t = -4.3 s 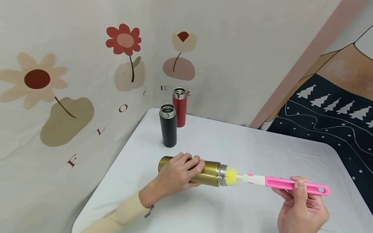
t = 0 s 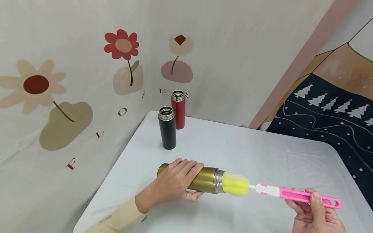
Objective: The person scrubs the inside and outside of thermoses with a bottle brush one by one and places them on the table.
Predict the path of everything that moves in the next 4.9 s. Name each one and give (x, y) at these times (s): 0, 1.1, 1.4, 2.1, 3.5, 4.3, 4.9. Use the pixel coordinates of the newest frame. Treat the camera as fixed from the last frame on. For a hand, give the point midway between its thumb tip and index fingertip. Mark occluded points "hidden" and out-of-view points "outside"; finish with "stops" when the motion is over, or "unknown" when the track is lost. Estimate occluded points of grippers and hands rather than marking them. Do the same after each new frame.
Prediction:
gold thermos: (192, 178) (192, 174) (194, 178) (195, 182) (196, 177) (206, 183) (199, 179)
pink bottle brush with yellow sponge head: (279, 192) (252, 187) (238, 186) (256, 193) (273, 190) (241, 191) (278, 195)
left hand: (197, 179) (198, 172) (201, 177) (199, 183) (203, 179) (212, 183) (204, 181)
right hand: (307, 191) (280, 189) (261, 185) (283, 191) (299, 188) (265, 191) (308, 196)

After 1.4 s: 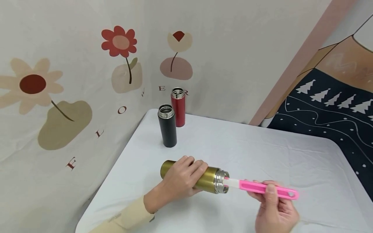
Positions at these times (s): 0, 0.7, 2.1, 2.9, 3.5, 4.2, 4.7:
gold thermos: (195, 177) (196, 180) (196, 175) (206, 182) (199, 178) stops
pink bottle brush with yellow sponge head: (239, 184) (258, 191) (274, 188) (242, 189) (279, 193) (281, 192) hidden
left hand: (202, 175) (199, 181) (203, 178) (213, 181) (204, 180) (198, 179) (200, 183)
right hand: (262, 184) (285, 189) (301, 186) (266, 189) (311, 194) (308, 195) unknown

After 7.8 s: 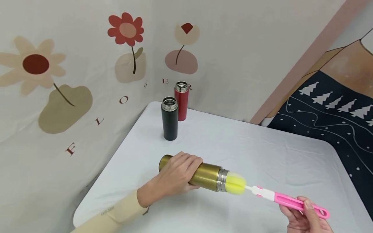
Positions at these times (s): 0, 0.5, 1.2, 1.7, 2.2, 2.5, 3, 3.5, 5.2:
gold thermos: (194, 173) (193, 172) (201, 177) (196, 175) (190, 171) (192, 171) (191, 172) (199, 177) (187, 166)
pink bottle brush with yellow sponge head: (274, 196) (270, 195) (236, 190) (258, 190) (268, 189) (271, 188) (258, 188) (231, 186) (276, 167)
left hand: (197, 173) (200, 176) (211, 179) (200, 176) (198, 172) (197, 173) (195, 173) (203, 175) (196, 168)
right hand: (301, 200) (296, 198) (257, 193) (286, 193) (294, 191) (295, 190) (285, 188) (251, 186) (308, 167)

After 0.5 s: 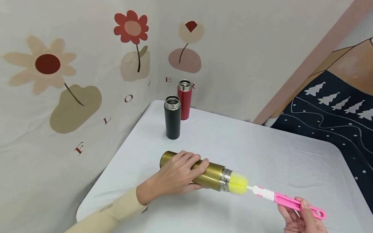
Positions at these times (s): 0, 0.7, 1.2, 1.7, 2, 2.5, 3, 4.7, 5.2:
gold thermos: (196, 172) (204, 177) (198, 175) (192, 171) (195, 171) (193, 172) (202, 177) (190, 165) (190, 163)
pink bottle brush with yellow sponge head: (273, 196) (239, 191) (261, 191) (271, 191) (274, 190) (262, 189) (234, 186) (280, 169) (280, 177)
left hand: (203, 176) (213, 179) (202, 176) (200, 172) (200, 172) (197, 173) (206, 175) (198, 168) (199, 166)
right hand: (300, 200) (261, 194) (290, 195) (298, 193) (299, 192) (289, 190) (254, 187) (313, 169) unknown

